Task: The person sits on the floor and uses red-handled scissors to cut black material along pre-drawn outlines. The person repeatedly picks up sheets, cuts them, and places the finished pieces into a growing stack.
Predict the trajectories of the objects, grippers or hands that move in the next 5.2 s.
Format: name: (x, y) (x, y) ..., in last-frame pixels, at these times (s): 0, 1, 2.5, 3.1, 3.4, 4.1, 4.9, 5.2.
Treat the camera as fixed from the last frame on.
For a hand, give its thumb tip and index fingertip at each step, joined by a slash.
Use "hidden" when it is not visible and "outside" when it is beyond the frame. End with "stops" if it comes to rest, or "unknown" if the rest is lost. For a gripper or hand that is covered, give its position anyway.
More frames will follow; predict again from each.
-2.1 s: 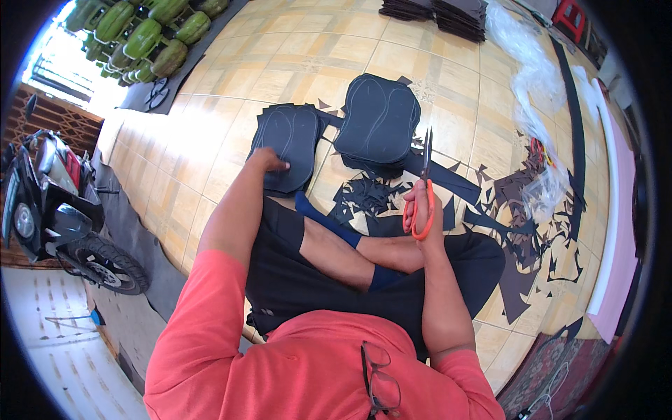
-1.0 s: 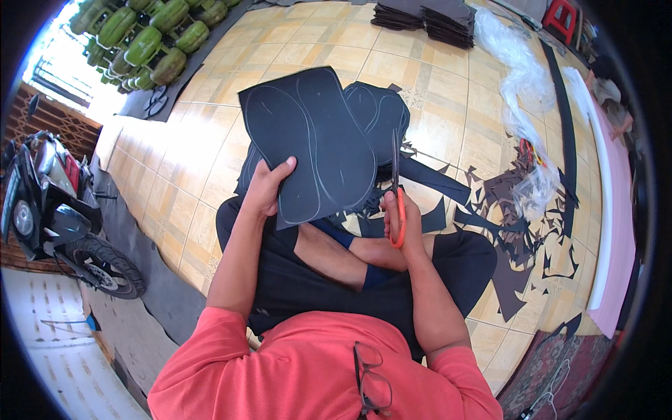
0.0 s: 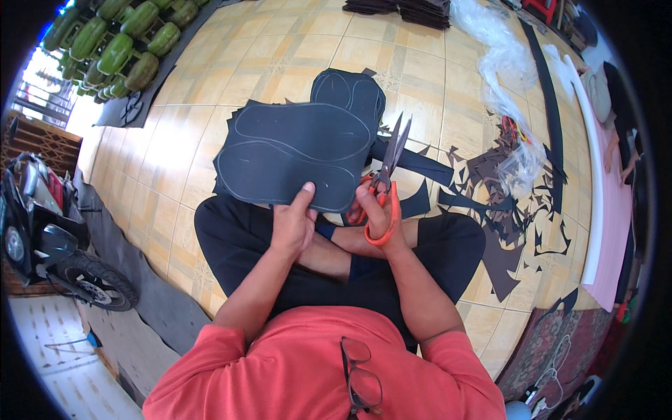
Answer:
red-handled scissors: (382, 184) (365, 186) (373, 185) (408, 170) (402, 169) (385, 170) (365, 192) (366, 194)
black sheet with two sole outlines: (296, 155) (215, 139) (289, 197) (335, 95) (346, 105) stops
black sheet with one sole outline: (243, 138) (243, 138) (243, 138) (243, 138) (243, 138) (248, 141) (266, 115) (268, 117)
left hand: (311, 185)/(305, 166) (272, 170)/(264, 151) (256, 208)/(259, 189) (297, 122)/(297, 115) (305, 137)/(299, 135) (250, 148)/(240, 144) (306, 140)/(290, 121) (306, 143)/(293, 124)
right hand: (362, 189)/(359, 189) (360, 190)/(367, 207) (367, 188)/(369, 203) (407, 163)/(388, 186) (397, 165)/(384, 187) (379, 168)/(375, 190) (353, 197)/(361, 198) (352, 199)/(361, 204)

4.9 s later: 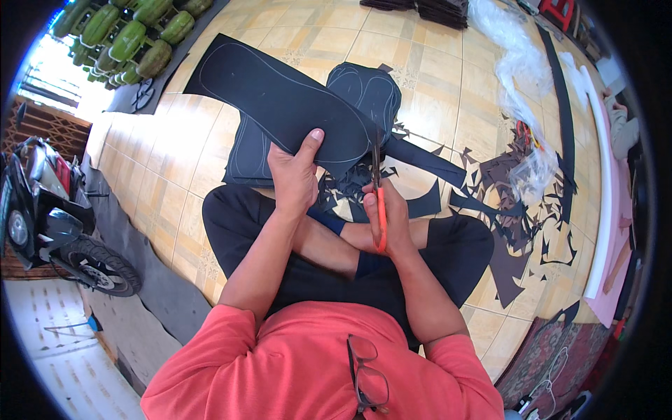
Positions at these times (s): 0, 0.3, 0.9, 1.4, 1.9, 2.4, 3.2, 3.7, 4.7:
red-handled scissors: (378, 189) (378, 190) (375, 189) (377, 188) (373, 193) (371, 193) (385, 216) (380, 209) (370, 193)
black sheet with one sole outline: (284, 103) (286, 107) (289, 115) (316, 124) (299, 139) (293, 142) (299, 157) (290, 183) (300, 203)
left hand: (321, 132)/(305, 112) (321, 135)/(308, 115) (324, 145)/(319, 129) (332, 165)/(330, 148) (325, 176)/(325, 154) (324, 176)/(326, 158) (332, 150)/(334, 135) (329, 150)/(335, 143) (335, 161)/(337, 165)
right hand: (365, 193)/(373, 194) (365, 195)/(373, 200) (367, 193)/(370, 207) (368, 193)/(369, 198) (363, 202)/(376, 207) (362, 201)/(375, 212) (365, 202)/(365, 203) (356, 212)/(353, 200) (358, 201)/(366, 198)

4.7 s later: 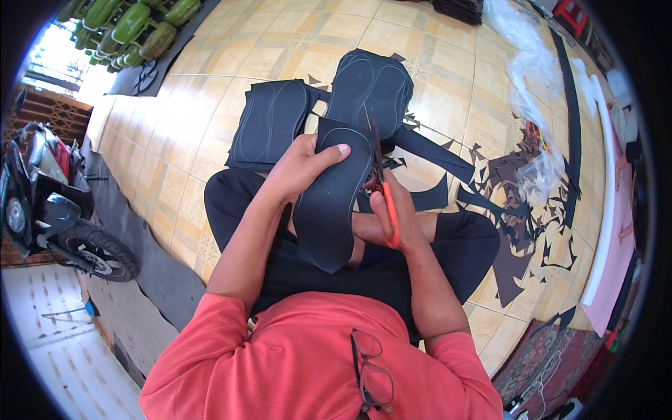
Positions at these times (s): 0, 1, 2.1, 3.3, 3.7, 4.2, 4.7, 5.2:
red-handled scissors: (381, 184) (365, 188) (389, 174) (380, 184) (384, 180) (379, 177) (381, 177) (415, 161)
black sheet with one sole outline: (334, 194) (288, 170) (317, 117) (319, 143) (340, 171) (328, 183) (328, 192) (366, 97)
left hand: (348, 149)/(349, 153) (334, 197)/(329, 205) (345, 137)/(341, 121) (296, 101)/(300, 94) (326, 120)/(331, 115) (327, 130)/(328, 134) (335, 145)/(337, 145) (359, 86)/(335, 70)
right hand: (369, 192)/(377, 188) (359, 194)/(370, 210) (386, 178)/(376, 191) (365, 199)/(369, 199) (369, 186)/(381, 188) (370, 184)/(382, 195) (375, 182)/(379, 199) (413, 159)/(395, 181)

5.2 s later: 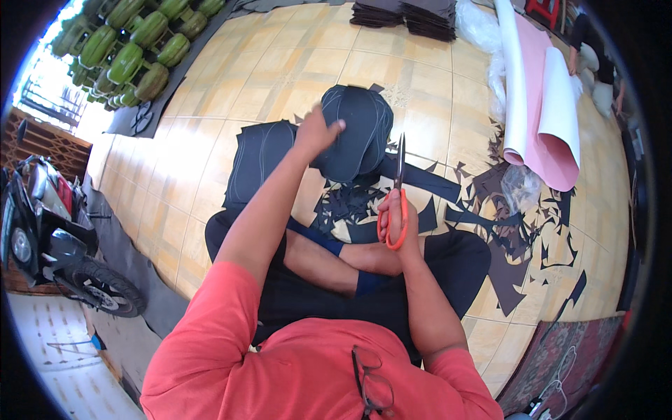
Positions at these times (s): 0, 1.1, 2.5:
red-handled scissors: (399, 191) (396, 188) (377, 197)
black sheet with two sole outlines: (258, 160) (258, 160) (241, 121)
left hand: (343, 123)/(320, 109) (363, 175)/(363, 157) (255, 160)/(249, 143)
right hand: (396, 190)/(382, 211) (391, 185)/(380, 206) (366, 202)/(369, 211)

